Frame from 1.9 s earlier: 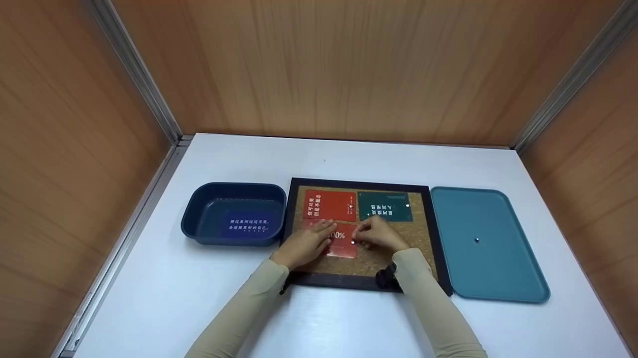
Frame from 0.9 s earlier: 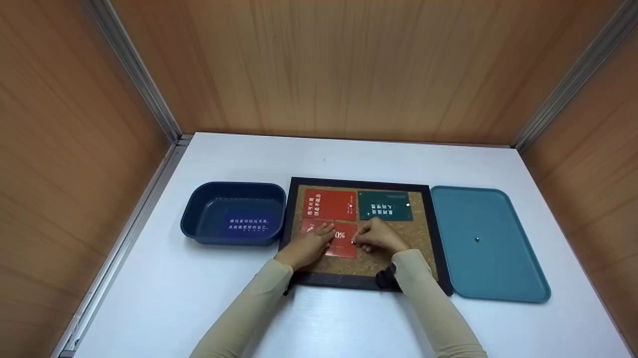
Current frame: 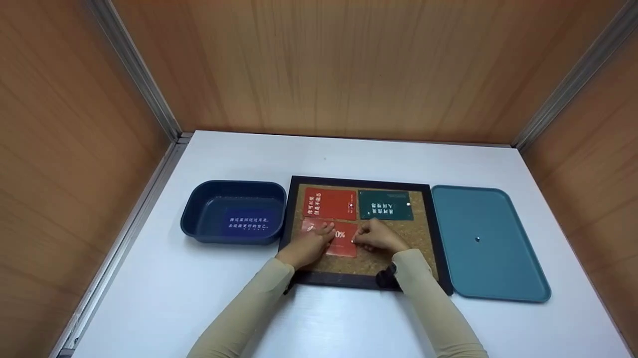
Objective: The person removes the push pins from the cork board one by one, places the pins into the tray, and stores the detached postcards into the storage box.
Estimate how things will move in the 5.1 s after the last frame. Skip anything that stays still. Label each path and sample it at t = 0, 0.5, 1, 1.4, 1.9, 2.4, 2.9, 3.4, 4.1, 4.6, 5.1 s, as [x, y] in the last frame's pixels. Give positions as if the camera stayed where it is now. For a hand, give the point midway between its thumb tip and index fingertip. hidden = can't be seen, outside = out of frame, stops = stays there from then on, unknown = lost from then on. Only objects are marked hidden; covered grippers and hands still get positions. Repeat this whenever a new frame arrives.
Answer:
silver push pin: [353, 241] [353, 241] [353, 241] [354, 240] [356, 238] [372, 232] [401, 227] [431, 223] [460, 225] [475, 228] [479, 231]
right hand: [350, 242] [350, 242] [350, 243] [350, 241] [353, 240] [370, 234] [397, 228] [427, 224] [457, 225] [473, 229] [476, 235]

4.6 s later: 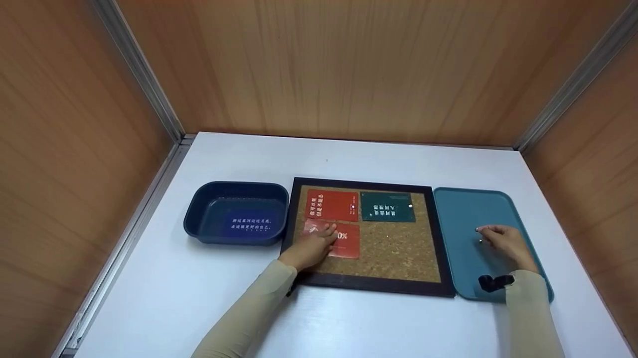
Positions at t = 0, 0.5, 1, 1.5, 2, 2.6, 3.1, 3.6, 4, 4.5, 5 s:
right hand: [476, 231] [479, 238] [478, 239] [477, 240] [477, 241] [478, 238] [480, 233] [472, 220] [452, 210] [423, 208] [392, 210]

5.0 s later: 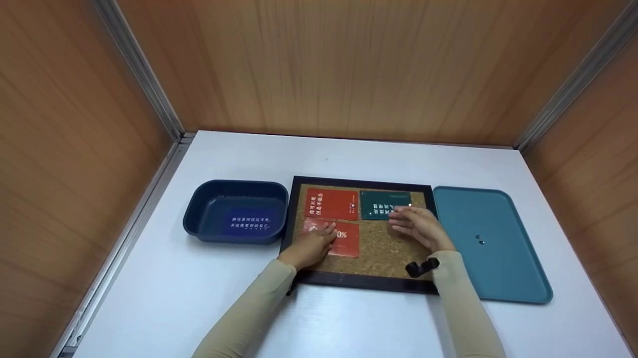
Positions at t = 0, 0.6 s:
right hand: [391, 209] [373, 216]

